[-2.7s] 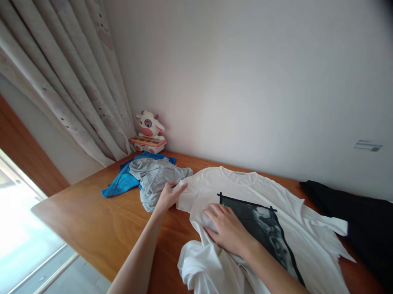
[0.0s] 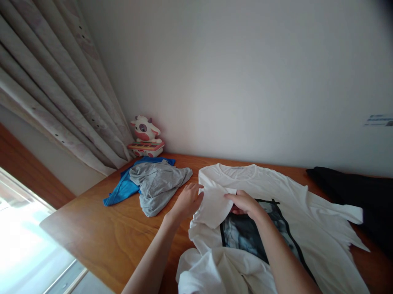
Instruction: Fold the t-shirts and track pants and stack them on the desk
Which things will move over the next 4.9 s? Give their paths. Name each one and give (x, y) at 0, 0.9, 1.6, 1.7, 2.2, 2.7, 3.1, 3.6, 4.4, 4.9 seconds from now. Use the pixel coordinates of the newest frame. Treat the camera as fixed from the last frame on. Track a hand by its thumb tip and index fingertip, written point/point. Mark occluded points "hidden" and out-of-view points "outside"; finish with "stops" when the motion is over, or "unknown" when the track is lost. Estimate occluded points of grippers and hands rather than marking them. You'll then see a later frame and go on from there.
white t-shirt with dark print: (249, 235) (253, 231) (252, 229) (250, 229) (246, 228) (250, 230) (245, 228) (244, 227) (245, 227) (253, 231)
left hand: (202, 193)/(206, 190) (213, 184)/(208, 175) (220, 178)/(212, 170) (220, 178)/(211, 170) (221, 179)/(211, 170) (220, 179)/(211, 170) (220, 179)/(211, 170) (219, 179)/(211, 169) (218, 176)/(212, 166) (274, 191)/(266, 188)
right hand: (223, 195)/(225, 199) (199, 219)/(202, 216) (205, 199)/(204, 204) (206, 197)/(205, 202) (251, 177)/(250, 173) (258, 184)/(264, 177) (343, 200)/(361, 201) (360, 197)/(356, 200) (341, 209)/(327, 212) (325, 209)/(315, 213)

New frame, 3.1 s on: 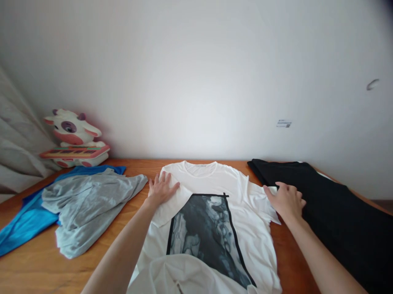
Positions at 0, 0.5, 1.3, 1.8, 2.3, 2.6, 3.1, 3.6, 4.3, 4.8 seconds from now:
white t-shirt with dark print: (203, 229) (201, 229) (200, 230) (207, 231) (212, 231) (210, 232) (209, 232) (206, 228) (207, 229) (208, 231)
left hand: (178, 184)/(169, 174) (176, 183)/(169, 174) (175, 181)/(169, 171) (224, 187)/(218, 186) (227, 187)/(224, 188) (222, 179)/(216, 182) (218, 190)/(218, 188) (231, 173)/(226, 174) (226, 181)/(221, 178) (221, 189)/(218, 175)
right hand: (267, 185)/(276, 183) (275, 181)/(274, 184) (265, 194)/(258, 197) (256, 196)/(251, 201) (258, 208)/(251, 205) (259, 224)/(254, 209) (262, 221)/(254, 214) (263, 223)/(253, 217) (257, 222)/(251, 219) (259, 220)/(254, 219)

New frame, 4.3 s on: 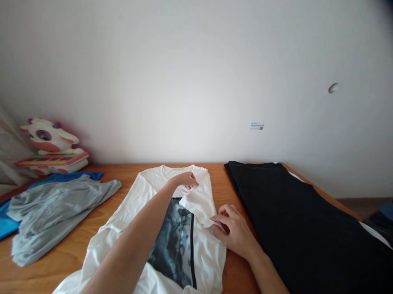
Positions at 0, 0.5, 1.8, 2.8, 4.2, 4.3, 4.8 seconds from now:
white t-shirt with dark print: (169, 234) (169, 236) (168, 242) (163, 243) (151, 249) (154, 247) (158, 246)
left hand: (198, 185)/(195, 182) (190, 193)/(192, 179) (209, 207)/(212, 196) (137, 225)/(146, 213) (103, 243)/(107, 253) (89, 274)/(99, 265) (93, 286)/(99, 280)
right hand: (216, 225)/(211, 222) (216, 223)/(213, 222) (215, 224)/(216, 223) (215, 225)/(217, 225) outside outside (184, 272)/(191, 269)

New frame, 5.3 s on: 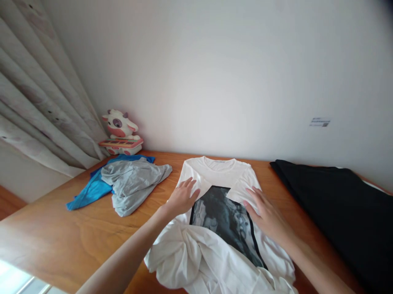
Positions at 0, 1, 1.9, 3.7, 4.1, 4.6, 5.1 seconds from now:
white t-shirt with dark print: (219, 222) (220, 219) (219, 210) (223, 223) (224, 223) (226, 229) (225, 226)
left hand: (197, 192)/(195, 184) (166, 255)/(179, 229) unknown
right hand: (245, 204)/(244, 192) outside/(269, 266) (279, 202)/(273, 206) unknown

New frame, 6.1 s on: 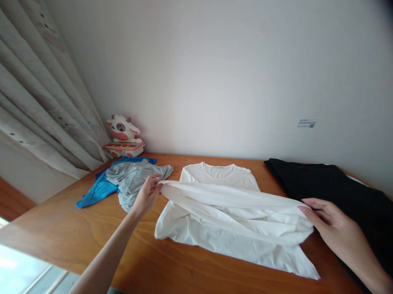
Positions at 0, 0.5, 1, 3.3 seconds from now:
left hand: (164, 183)/(163, 181) (172, 204)/(173, 201) (140, 167)/(143, 159) (164, 201)/(165, 200)
right hand: (303, 207)/(302, 203) (293, 232)/(309, 238) (332, 192)/(343, 185) (296, 218)/(295, 214)

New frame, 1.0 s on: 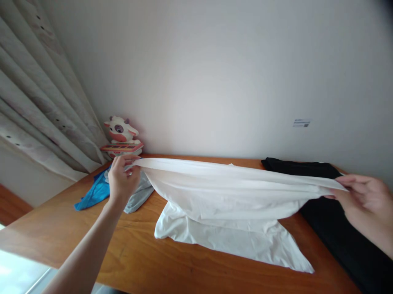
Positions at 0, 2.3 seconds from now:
left hand: (139, 168)/(142, 160) (163, 201)/(164, 200)
right hand: (324, 188)/(334, 181) (292, 215)/(291, 211)

